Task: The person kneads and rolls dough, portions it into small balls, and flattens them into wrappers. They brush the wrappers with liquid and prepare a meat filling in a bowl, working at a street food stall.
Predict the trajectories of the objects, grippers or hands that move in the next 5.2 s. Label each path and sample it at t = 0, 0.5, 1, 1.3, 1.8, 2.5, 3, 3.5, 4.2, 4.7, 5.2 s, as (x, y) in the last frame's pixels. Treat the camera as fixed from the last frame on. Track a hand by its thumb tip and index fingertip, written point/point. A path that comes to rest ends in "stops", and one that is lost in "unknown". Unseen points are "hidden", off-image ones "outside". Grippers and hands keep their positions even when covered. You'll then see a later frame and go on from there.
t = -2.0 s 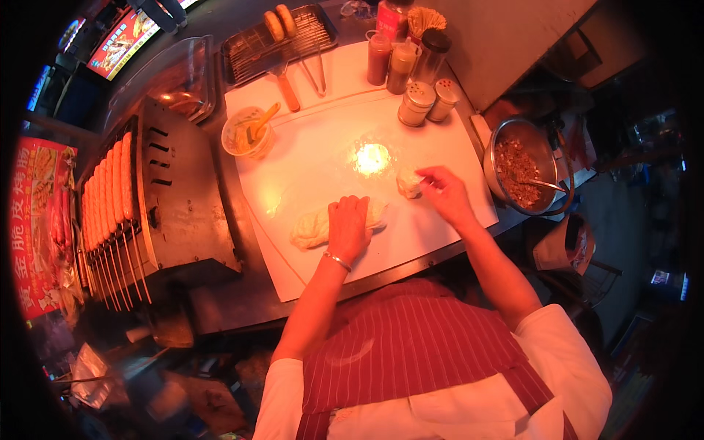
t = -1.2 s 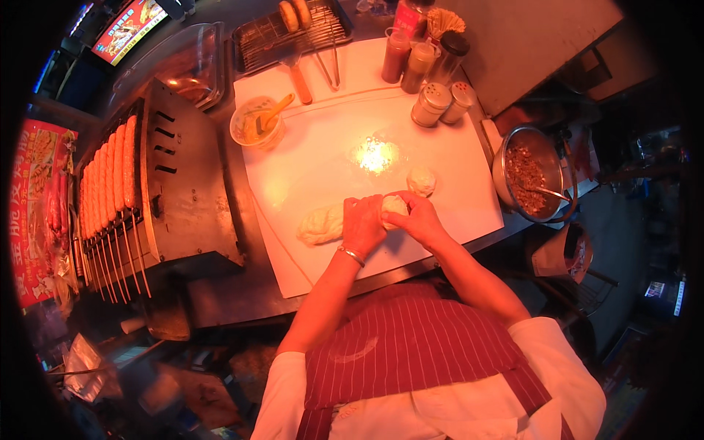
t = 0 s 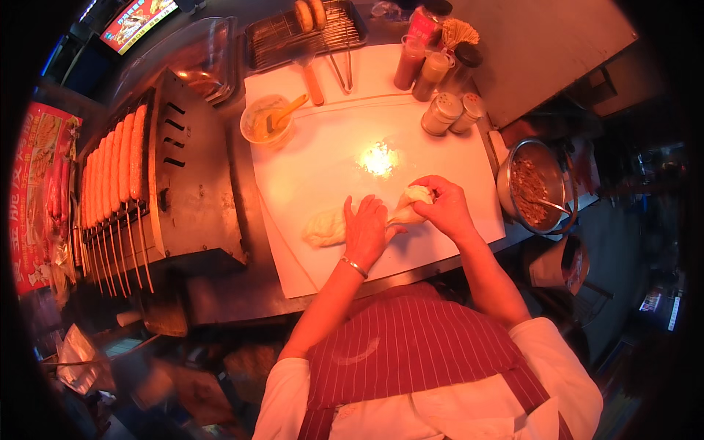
large dough lump: (343, 225) (340, 229) (345, 227) (347, 223) (351, 222) (343, 225) (341, 227) (343, 225) (329, 229) (326, 233) (336, 228)
small dough ball: (415, 200) (395, 175) (394, 166) stops
small dough ball: hidden hidden hidden hidden hidden hidden (382, 217) (386, 218) (390, 212) (371, 169) (355, 177)
left hand: (398, 228)/(382, 214) (372, 226)/(345, 188) (363, 246)/(346, 202) (350, 247)/(338, 201) (331, 250)/(326, 222) (378, 228)/(374, 200) (381, 228)/(374, 198) (383, 221)/(376, 223) (376, 220)/(368, 225) (384, 229)/(351, 193) (355, 233)/(350, 211)
right hand: (414, 202)/(412, 185) (408, 171)/(394, 151) (402, 183)/(383, 155) (396, 200)/(376, 170) (389, 225)/(374, 199) (381, 230)/(378, 200) (374, 228)/(373, 210) (379, 225)/(379, 209) (392, 218)/(388, 201) (377, 181)/(362, 156) (379, 187)/(370, 171)

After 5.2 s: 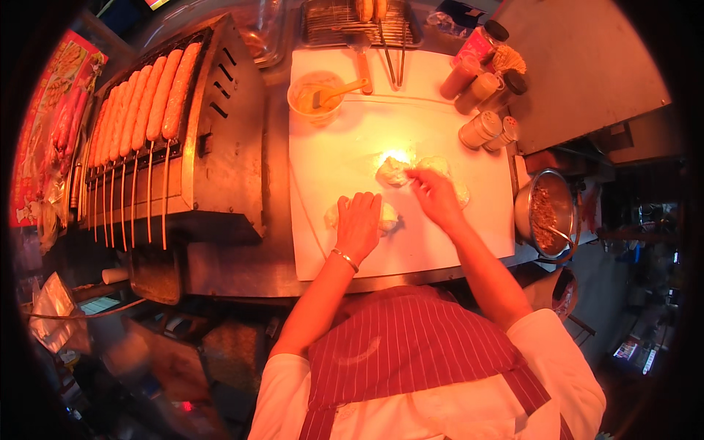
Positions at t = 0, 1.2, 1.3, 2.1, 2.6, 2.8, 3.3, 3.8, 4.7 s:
large dough lump: (360, 218) (355, 214) (355, 214) (345, 218) (345, 218) (346, 218) (339, 181) stops
small dough ball: (458, 195) (458, 195) (458, 195) (458, 195) (458, 195) (458, 195) (458, 195) (453, 200) (410, 228)
small dough ball: hidden (396, 215) (396, 215) (404, 220) (415, 207) stops
left hand: (378, 226)/(377, 203) (380, 216)/(378, 215) (379, 216)/(377, 215) (383, 217)/(376, 221) (374, 238)/(355, 176) (362, 244)/(353, 201) (346, 195)/(339, 162) (402, 206)/(398, 186) (422, 210)/(423, 227)
right hand: (412, 186)/(406, 169) (388, 215)/(388, 201) (388, 215)/(388, 201) (399, 219)/(400, 207) (419, 218)/(416, 196) (428, 209)/(420, 183) (406, 223)/(401, 197) (442, 205)/(448, 185) (447, 225)/(442, 198)

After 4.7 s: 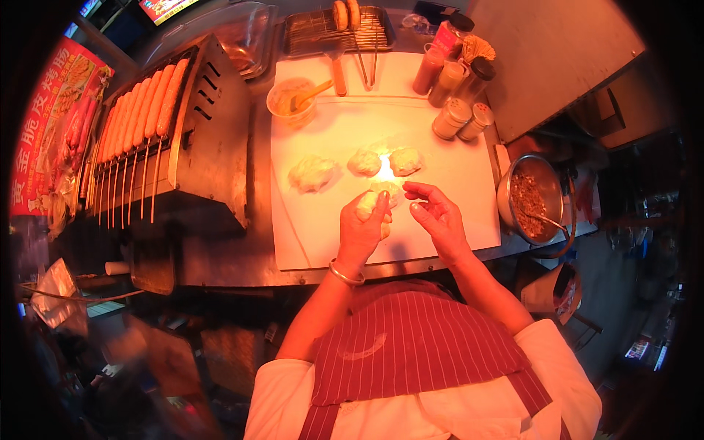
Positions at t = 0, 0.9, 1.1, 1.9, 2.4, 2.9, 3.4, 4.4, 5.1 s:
small dough ball: (372, 211) (375, 221) (380, 225) (350, 230) (347, 226) (376, 200) (352, 218) (366, 221) (363, 224)
left hand: (385, 194)/(388, 211) (392, 215)/(387, 224) (391, 230)/(387, 230) (370, 229)/(363, 231) (344, 208)/(345, 208) (344, 191)/(338, 172) (328, 191)/(346, 200) (380, 227)/(372, 200) (380, 227)/(359, 189)
right hand: (410, 207)/(406, 183) (383, 241)/(379, 201) (378, 243)/(376, 210) (401, 196)/(399, 179) (391, 204)/(389, 186) (372, 211)/(368, 184) (384, 219)/(378, 186) (367, 221)/(364, 213) (368, 229)/(359, 215)

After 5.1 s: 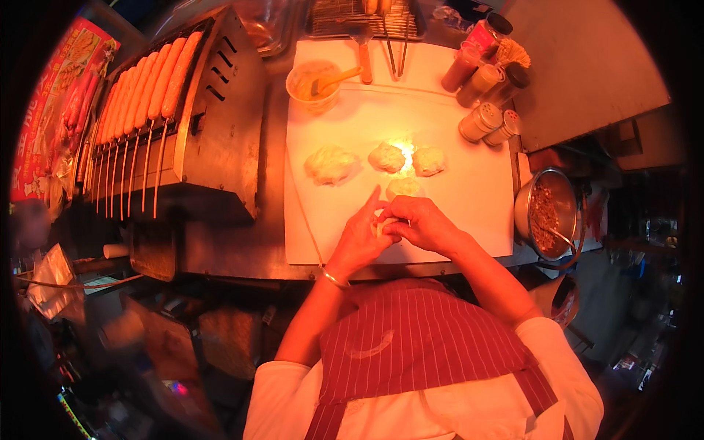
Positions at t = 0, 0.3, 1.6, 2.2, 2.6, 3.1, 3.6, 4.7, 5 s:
small dough ball: (383, 224) (386, 226) (356, 216) stops
small dough ball: (429, 161) (429, 161) hidden (426, 163) (387, 190) (376, 202) (374, 218) (342, 225) (352, 227)
left hand: (399, 229)/(381, 187) (393, 233)/(391, 227) (368, 226)/(364, 209) (366, 222)/(351, 183) (369, 165)/(387, 155) (393, 185)/(392, 205) (390, 216)/(382, 219) (303, 223)/(339, 204) (324, 194)/(354, 189)
right hand: (387, 230)/(380, 214) (387, 233)/(386, 220) (397, 157)/(391, 150) (426, 175)/(425, 149) (421, 195)/(418, 154) (425, 207)/(417, 186) (371, 236)/(364, 206) (344, 210)/(334, 199) (376, 219)/(371, 180)

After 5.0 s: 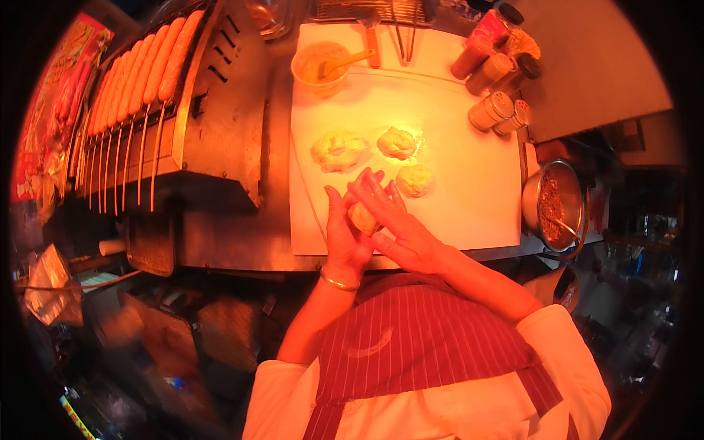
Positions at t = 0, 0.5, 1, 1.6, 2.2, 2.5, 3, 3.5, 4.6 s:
small dough ball: (367, 203) (367, 203) (367, 202) (366, 222) (368, 199) (373, 202) (363, 194) (372, 185) (372, 185)
small dough ball: (364, 217) (409, 223) (429, 198) (449, 169) stops
left hand: (334, 182)/(365, 177) (411, 227)/(400, 189) (372, 217)/(368, 189) (340, 196)/(364, 187) (376, 198)/(374, 186) (382, 212)/(377, 185) (376, 204)/(364, 180) (366, 193)/(358, 171) (374, 204)/(370, 202)
right hand: (392, 208)/(385, 168) (406, 217)/(401, 200) (429, 184)/(433, 154) (372, 233)/(371, 192) (404, 191)/(403, 165) (413, 198)/(405, 177) (403, 146)/(402, 134) (426, 126)/(422, 120) (400, 204)/(397, 204)

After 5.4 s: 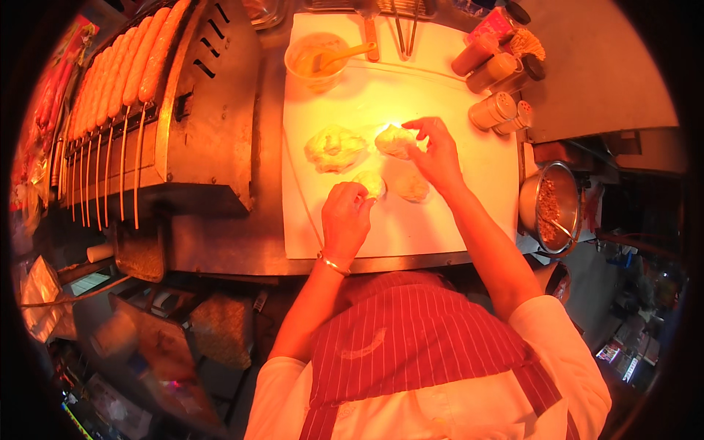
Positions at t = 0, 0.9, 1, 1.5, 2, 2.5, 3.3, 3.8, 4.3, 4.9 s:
small dough ball: (370, 185) (371, 188) (360, 194) (381, 204) (359, 238) (349, 203) stops
small dough ball: (411, 187) (411, 187) (411, 187) (411, 187) (411, 187) (408, 200) (404, 190) (409, 202) (392, 200) (388, 206)
left hand: (371, 202)/(363, 192) (339, 191)/(343, 177) (332, 190)/(340, 179) (341, 197)/(360, 172) (352, 214)/(350, 195) (384, 190)/(372, 169) (389, 194)/(391, 173) (411, 211)/(382, 159) (376, 195)/(365, 177) (404, 217)/(364, 161)
right hand: (409, 146)/(404, 130) (377, 199)/(365, 180) (377, 206)/(363, 188) (379, 206)/(373, 178) (409, 212)/(420, 175) (406, 215)/(402, 176) (414, 198)/(413, 168) (411, 194)/(404, 173) (400, 195)/(403, 171) (392, 199)/(383, 177)

